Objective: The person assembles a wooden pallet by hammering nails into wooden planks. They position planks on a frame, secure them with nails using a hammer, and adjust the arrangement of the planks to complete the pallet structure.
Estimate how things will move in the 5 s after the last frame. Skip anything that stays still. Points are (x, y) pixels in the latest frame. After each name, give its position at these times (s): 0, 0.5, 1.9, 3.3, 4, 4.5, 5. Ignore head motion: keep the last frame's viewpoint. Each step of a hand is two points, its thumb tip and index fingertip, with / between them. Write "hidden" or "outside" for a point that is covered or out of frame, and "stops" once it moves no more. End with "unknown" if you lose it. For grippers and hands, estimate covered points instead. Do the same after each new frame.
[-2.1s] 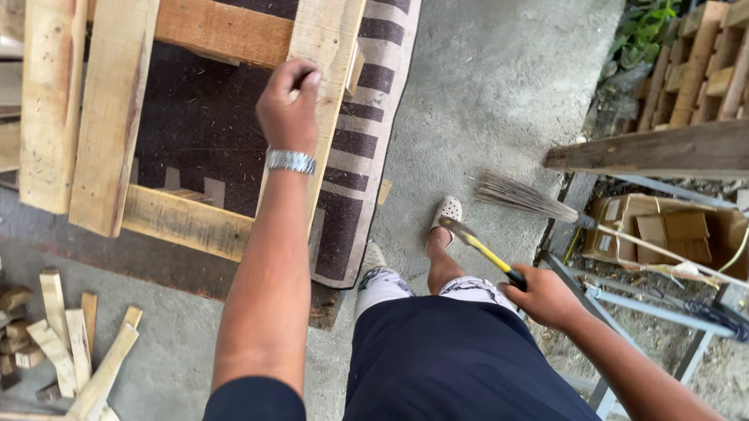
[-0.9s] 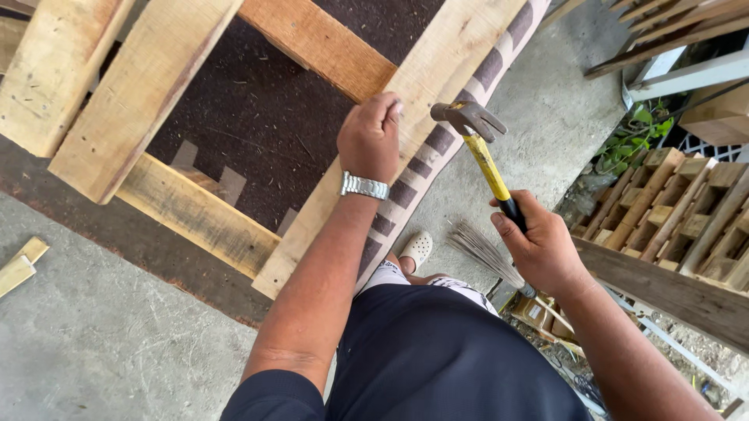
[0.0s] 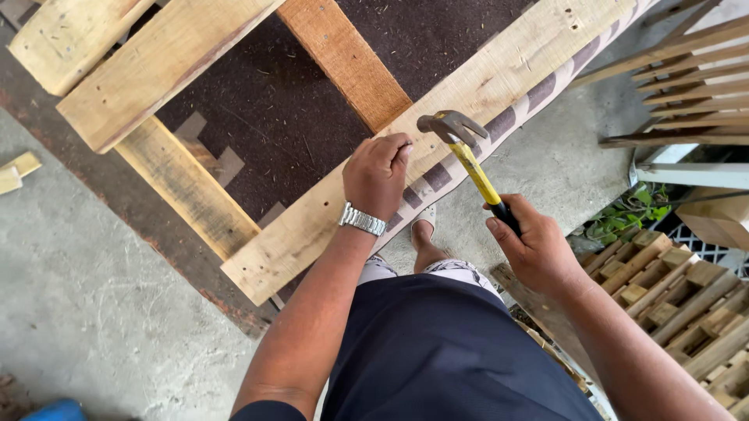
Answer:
claw hammer with yellow and black handle: (477, 175) (473, 167) (477, 146) (464, 113) outside (676, 130) (459, 158)
dark metal nail: (405, 146) (382, 140) (405, 126) (409, 121) (409, 121) (409, 121) hidden
left hand: (406, 144)/(404, 140) (386, 140)/(385, 134) (406, 127)/(403, 121) (320, 145)/(314, 152) (317, 146)/(312, 148) (314, 150)/(306, 147) (300, 159)/(289, 143)
right hand: (490, 222)/(493, 208) (494, 208)/(495, 192) (508, 193)/(509, 173) (526, 171)/(524, 172) (593, 165)/(568, 150) (535, 163)/(528, 154) (489, 178)/(495, 177)

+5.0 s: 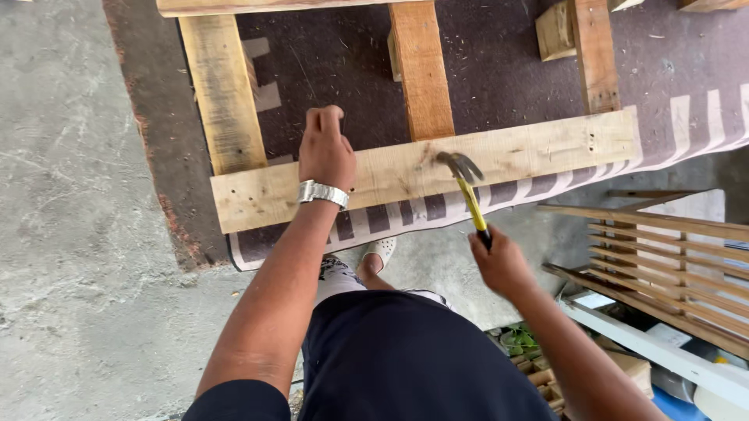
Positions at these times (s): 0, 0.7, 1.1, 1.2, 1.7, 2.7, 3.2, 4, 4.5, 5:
claw hammer with yellow and black handle: (472, 203) (472, 192) (465, 196) (467, 191) (469, 194) (504, 209) (534, 209) (470, 215) (477, 214) (471, 204)
dark metal nail: hidden hidden (330, 174) (331, 173) (389, 173) (429, 173) (428, 173) hidden hidden hidden
left hand: (336, 134)/(338, 115) (343, 174)/(349, 146) (323, 179)/(320, 171) (323, 178)/(320, 173) (399, 175)/(404, 167) (428, 176)/(431, 171) (426, 175)/(432, 168) (347, 137)/(333, 154) (341, 132)/(333, 148) (340, 132)/(331, 147)
right hand: (489, 231)/(491, 234) (476, 229)/(486, 240) (460, 229)/(466, 243) (471, 227)/(475, 241) (474, 226)/(481, 238) (503, 254)/(508, 262) (516, 255)/(518, 264) (496, 251)/(503, 261) (487, 247)/(495, 250) (489, 248)/(494, 251)

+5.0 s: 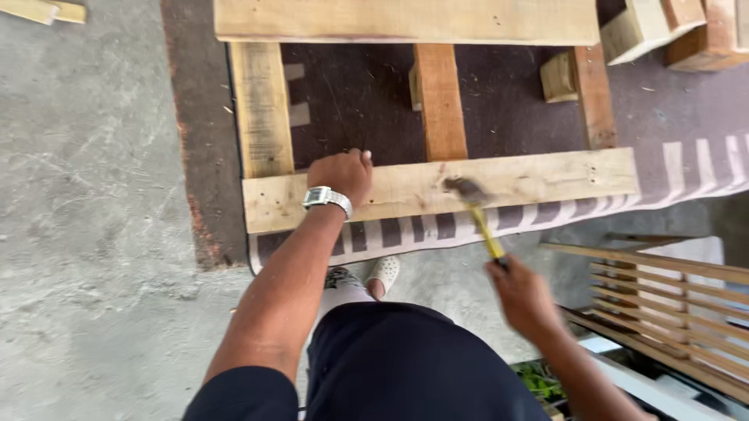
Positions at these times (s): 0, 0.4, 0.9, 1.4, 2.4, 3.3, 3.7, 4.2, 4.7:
claw hammer with yellow and black handle: (482, 227) (476, 240) (482, 239) (475, 228) (464, 226) (520, 189) (537, 203) (537, 215) (548, 221)
left hand: (365, 152)/(355, 166) (365, 155)/(354, 170) (368, 154)/(357, 170) (369, 152)/(359, 165) (354, 156)/(344, 167) (332, 141)/(327, 147) (443, 30)/(444, 20) outside outside
right hand: (499, 270)/(503, 274) (487, 265)/(494, 275) (485, 268)/(498, 274) (483, 266)/(496, 273) (478, 256)/(482, 253) (534, 210)/(535, 182) (548, 199)/(550, 166) (552, 207)/(553, 178) (552, 221)/(555, 181)

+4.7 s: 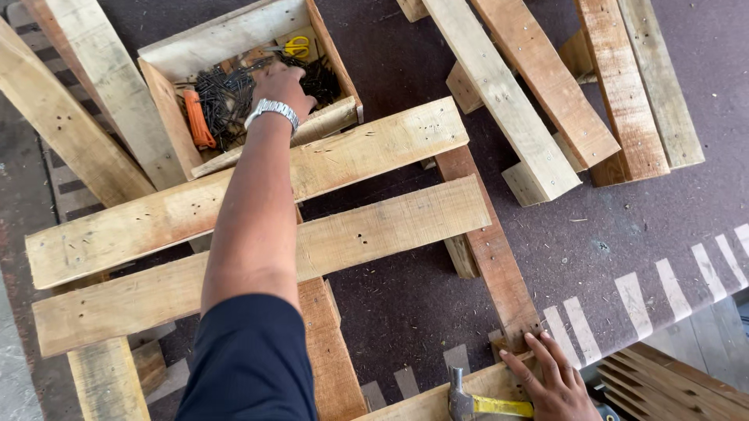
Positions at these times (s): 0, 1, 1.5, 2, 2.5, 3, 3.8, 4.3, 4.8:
claw hammer with yellow and black handle: (501, 406) (496, 406) (499, 404) (498, 404) (496, 401) (497, 403) outside outside outside
handful of dark nails: hidden (269, 73) (251, 79) (240, 75) (234, 63) (303, 139) (495, 381) (456, 364) (464, 362)
left hand: (311, 102)/(302, 75) (257, 59)/(265, 64) (241, 47)/(248, 54) (241, 60)/(236, 62) (244, 47)/(233, 52) (306, 139)/(301, 142) (497, 371)/(505, 376) (470, 368)/(471, 361) (474, 366)/(472, 354)
right hand: (507, 399)/(500, 348) (528, 418)/(500, 354) (533, 412)/(496, 345) (535, 414)/(497, 347) (527, 415)/(493, 344) (537, 415)/(522, 360) outside outside outside

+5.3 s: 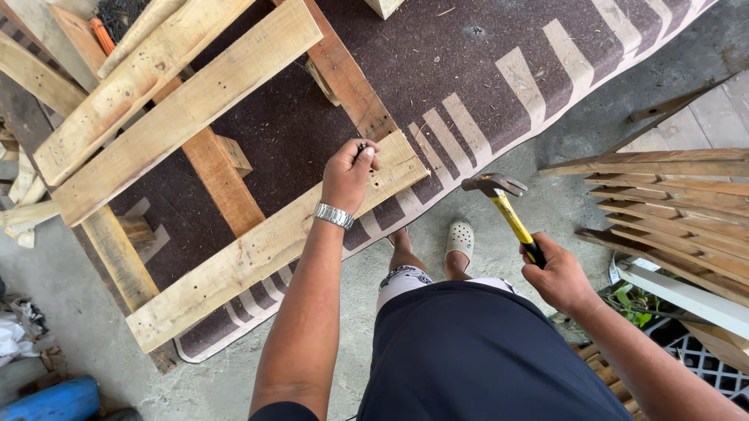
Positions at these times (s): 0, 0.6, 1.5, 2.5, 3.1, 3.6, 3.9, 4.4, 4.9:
claw hammer with yellow and black handle: (511, 218) (497, 206) (444, 152) (452, 142) (526, 65) (547, 42) (434, 170) (452, 165) (426, 157)
handful of dark nails: (363, 149) (383, 145) (395, 149) hidden hidden hidden (294, 169) (270, 177) (319, 202)
left hand: (372, 151)/(378, 151) (391, 142)/(392, 138) (400, 147)/(398, 143) (325, 168)/(319, 181) (317, 166)/(313, 172) (307, 169)/(299, 162) (298, 172)/(292, 169) (278, 168)/(281, 169) (329, 191)/(325, 189)
right hand: (529, 266)/(526, 256) (512, 249)/(512, 243) (465, 194)/(473, 184) (484, 186)/(492, 180) (527, 158)/(537, 153) (532, 156)/(537, 152) (460, 191)/(473, 185) (479, 178)/(489, 168) (442, 178)/(457, 168)

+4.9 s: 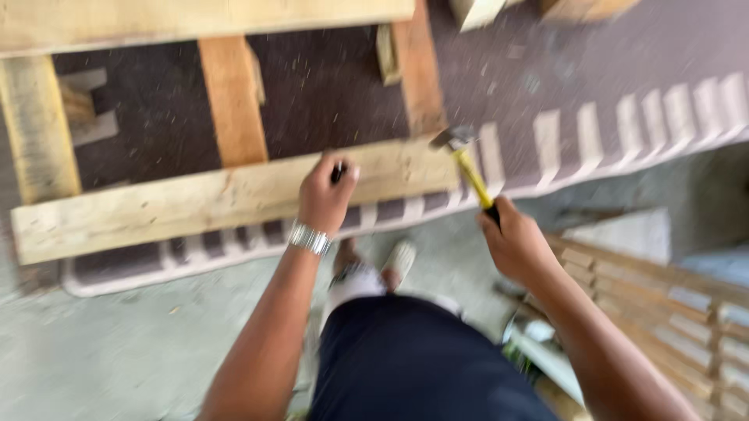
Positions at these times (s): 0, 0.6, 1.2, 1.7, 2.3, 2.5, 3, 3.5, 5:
claw hammer with yellow and black handle: (472, 175) (475, 185) (480, 184) (474, 195) (559, 159) (654, 221) (607, 213) (505, 196) (486, 169)
handful of dark nails: (338, 172) (402, 163) (416, 164) (413, 170) hidden hidden hidden hidden hidden
left hand: (354, 165)/(350, 161) (412, 166)/(408, 161) (424, 163)/(424, 158) (424, 168)/(422, 163) (328, 133)/(319, 140) (330, 133)/(322, 141) stops
right hand: (483, 200)/(492, 196) (481, 224)/(490, 225) (488, 226)/(493, 229) (484, 233)/(493, 234) (547, 220)/(549, 220) (526, 218)/(526, 216) (519, 223)/(527, 223) (496, 232)/(505, 226) (511, 223)/(512, 224)

